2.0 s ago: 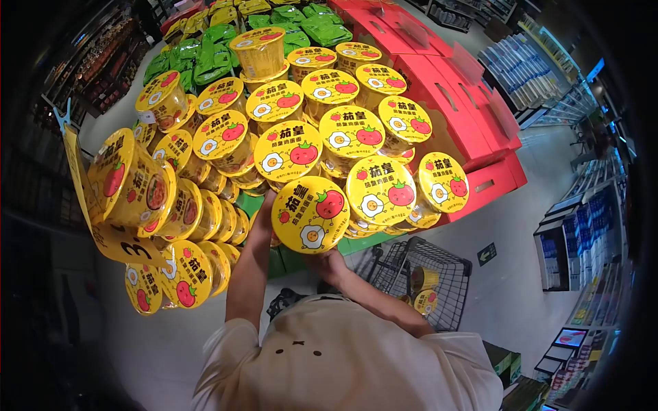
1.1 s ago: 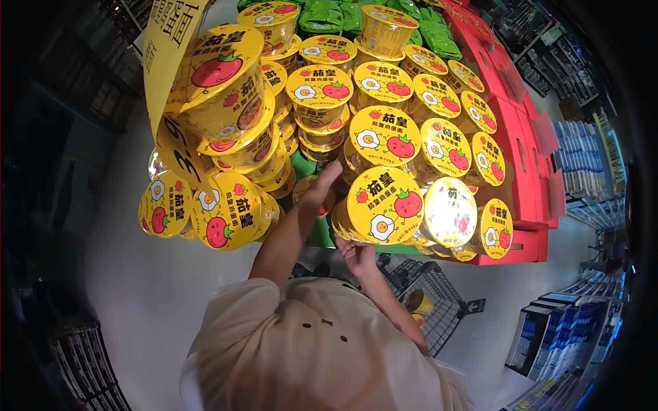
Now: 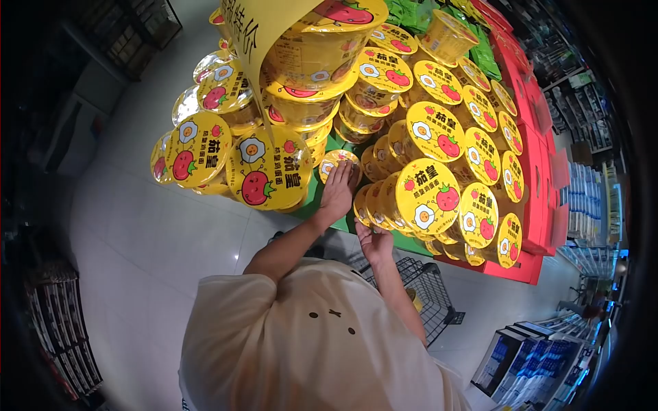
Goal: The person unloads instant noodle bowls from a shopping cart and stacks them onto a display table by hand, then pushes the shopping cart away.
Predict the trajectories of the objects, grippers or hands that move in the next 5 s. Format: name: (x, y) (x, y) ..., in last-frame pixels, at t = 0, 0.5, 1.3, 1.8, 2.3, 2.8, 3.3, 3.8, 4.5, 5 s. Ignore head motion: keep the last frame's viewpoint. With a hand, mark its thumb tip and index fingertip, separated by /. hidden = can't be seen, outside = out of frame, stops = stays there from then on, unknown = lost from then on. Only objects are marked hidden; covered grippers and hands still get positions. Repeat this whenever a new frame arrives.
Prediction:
yellow instant noodle bowl: (449, 36) (449, 36) (447, 32) (412, 175) (346, 195) (351, 172) hidden hidden hidden (359, 169)
yellow instant noodle bowl: hidden hidden hidden hidden hidden (388, 316) (388, 316) (386, 313) (403, 304) (349, 221)
left hand: (351, 188)/(357, 167) (349, 200)/(346, 173) (311, 245)/(309, 236) (352, 244)/(339, 179) (351, 234)/(344, 202) (358, 194)/(340, 173) (350, 203)/(326, 175) (327, 245)/(322, 239) (365, 290)/(370, 266) (322, 236)/(322, 222)
right hand: (375, 223)/(368, 214) (375, 278)/(369, 263) (435, 26)/(461, 24) (419, 240)/(447, 163) (368, 273)/(387, 233) (381, 301)/(387, 298) (381, 322)/(382, 325) (381, 312)/(385, 324) (404, 315)/(410, 312) (359, 240)/(360, 232)

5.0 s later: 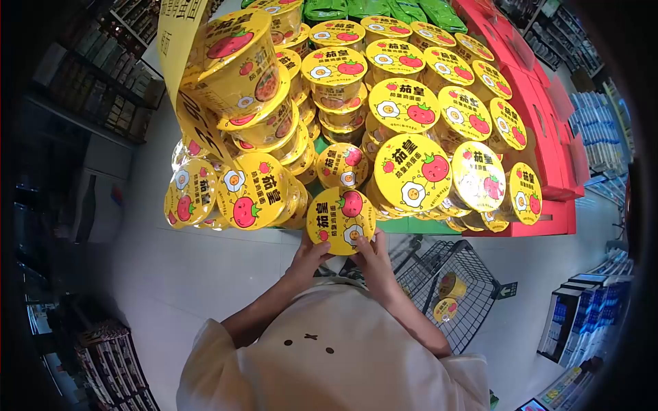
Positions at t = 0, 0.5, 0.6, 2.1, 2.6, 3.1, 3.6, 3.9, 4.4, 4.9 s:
yellow instant noodle bowl: (340, 220) (336, 156) (339, 154) (337, 148) (337, 145) (337, 145) (337, 145) (337, 145) (337, 145) hidden
yellow instant noodle bowl: (451, 287) (451, 287) (451, 287) (451, 287) (453, 287) (449, 289) (459, 283) (437, 294) (330, 209) (338, 124)
left hand: (325, 241)/(326, 228) (335, 176)/(328, 168) (334, 171)/(329, 166) (357, 194)/(346, 155) (335, 191)/(345, 205) (346, 243)/(353, 249) (353, 255)/(355, 262) (380, 286)/(383, 264) (310, 249)/(326, 225) (334, 146)/(332, 147)
right hand: (360, 236)/(363, 228) (367, 250)/(365, 239) (373, 255)/(371, 244) (403, 268)/(398, 264) (452, 294)/(456, 297) (449, 286)/(463, 291) (457, 287)/(468, 293) (460, 303)/(457, 287) (384, 282)/(380, 258) (378, 284)/(379, 266)

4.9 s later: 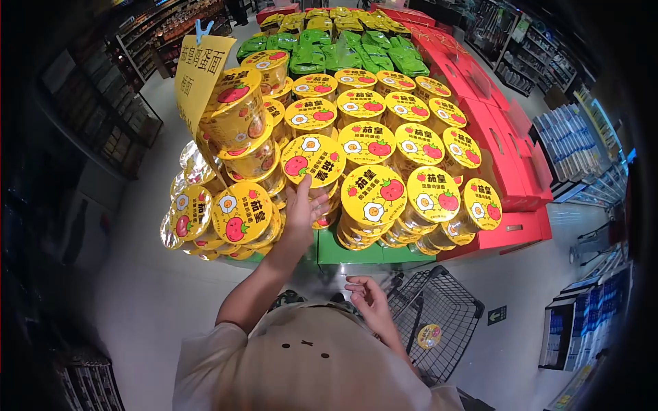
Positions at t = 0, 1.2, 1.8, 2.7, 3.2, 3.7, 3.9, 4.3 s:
yellow instant noodle bowl: (429, 336) (432, 333) (436, 329) (312, 255) (317, 248) stops
left hand: (308, 177)/(308, 180) (335, 290)/(332, 296) (340, 295)/(336, 302) (299, 262)/(312, 266) (305, 255)/(319, 259) (307, 248)/(320, 251) stops
right hand: (352, 297)/(352, 281) (423, 331)/(438, 340) (433, 330)/(443, 341) (303, 273)/(312, 246) (309, 269)/(318, 253) (312, 264)/(319, 249) stops

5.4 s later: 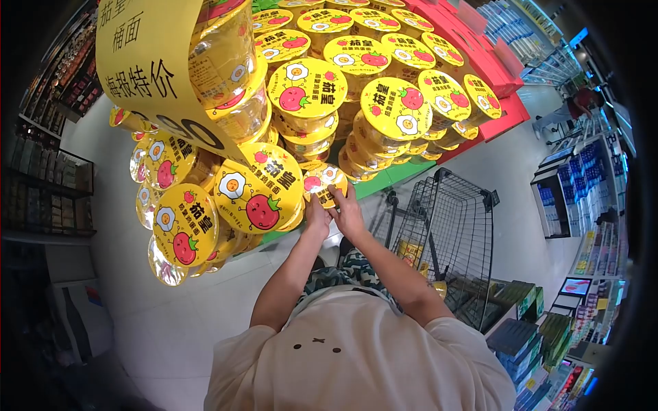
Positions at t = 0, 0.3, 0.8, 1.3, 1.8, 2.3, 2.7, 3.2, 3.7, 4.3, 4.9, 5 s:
yellow instant noodle bowl: (420, 270) (420, 270) (420, 270) (420, 270) (425, 272) (418, 225) (326, 188) (323, 180) (323, 180) (323, 180) (323, 180) hidden
yellow instant noodle bowl: (409, 253) (409, 253) (409, 253) (409, 253) (409, 253) (409, 253) (409, 253) (409, 253) (410, 250) (434, 245) (361, 203) (337, 192)
left hand: (313, 193)/(322, 191) (313, 194)/(324, 192) (320, 207)/(327, 211) (338, 242)/(342, 247) (348, 240)/(349, 247) (362, 224)/(369, 232) (322, 207)/(318, 206) (325, 225)/(320, 221) (347, 229)/(347, 235) (341, 221)/(342, 230) (336, 207)/(334, 204) (328, 209)/(324, 205)
right hand: (332, 209)/(333, 187) (332, 211)/(334, 186) (364, 241)/(364, 229) (424, 274)/(429, 279) (426, 272)/(439, 278) (431, 233)/(437, 217) (347, 191)/(345, 189) (391, 220)/(382, 224) (425, 251)/(422, 260) (438, 249)/(442, 254) (395, 205)/(393, 187) (373, 196)/(372, 181)

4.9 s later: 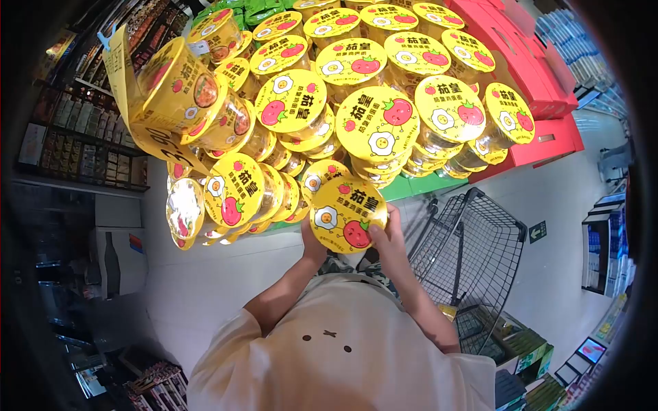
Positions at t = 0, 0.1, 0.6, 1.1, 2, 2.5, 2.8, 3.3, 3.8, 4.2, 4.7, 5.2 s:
yellow instant noodle bowl: (349, 214) (331, 198) (321, 183) (316, 181) (316, 181) (316, 181) hidden hidden hidden hidden hidden hidden
yellow instant noodle bowl: hidden hidden hidden (413, 295) (447, 297) (356, 213) (313, 176) (312, 177) (307, 172) stops
yellow instant noodle bowl: (447, 312) (447, 312) (447, 312) (447, 312) (447, 312) (447, 312) (447, 312) (447, 312) (447, 312) (446, 315) (442, 313) (464, 300)
left hand: (326, 213)/(328, 209) (324, 212)/(323, 207) (313, 212)/(328, 218) (342, 242)/(344, 248) (355, 253)/(358, 257) (344, 232)/(351, 227) (325, 226)/(335, 226) (323, 224)/(332, 224) (323, 232)/(329, 237) (345, 249)/(339, 261) (367, 257)/(362, 264) (389, 262)/(384, 268)
right hand: (368, 226)/(377, 205) (349, 212)/(358, 195) (342, 199)/(352, 187) (436, 289)/(440, 289) (442, 295)/(463, 287) (371, 235)/(370, 206) (342, 192)/(340, 189) (335, 201)/(346, 189) (420, 246)/(409, 256) (430, 307)/(434, 309) (436, 312)/(458, 308) (466, 298)/(489, 298)

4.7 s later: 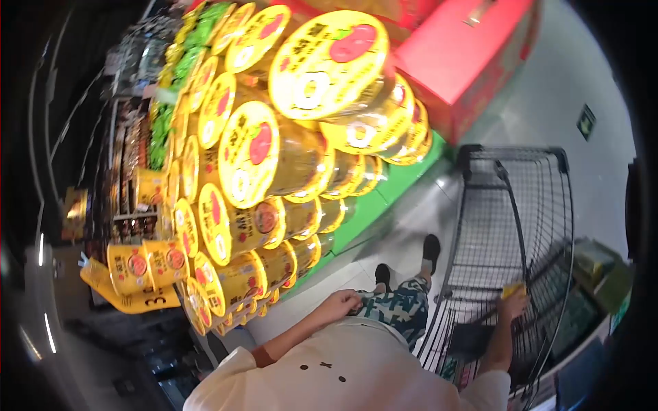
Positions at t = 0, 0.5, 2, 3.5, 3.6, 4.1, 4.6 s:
yellow instant noodle bowl: (514, 294) (519, 287) hidden (156, 301) (162, 285) (176, 263) (175, 262)
left hand: (360, 298)/(360, 306) (380, 298)/(382, 303) (298, 322)/(313, 307) (151, 308)/(157, 298) (153, 292)/(160, 282) (166, 275)/(173, 263) (282, 325)/(288, 325)
right hand: (501, 300)/(526, 285) (513, 291)/(544, 280) (123, 206)/(114, 187) (207, 377)/(199, 371) (215, 371)/(208, 365) (221, 366)/(217, 362) (309, 383)/(312, 382)

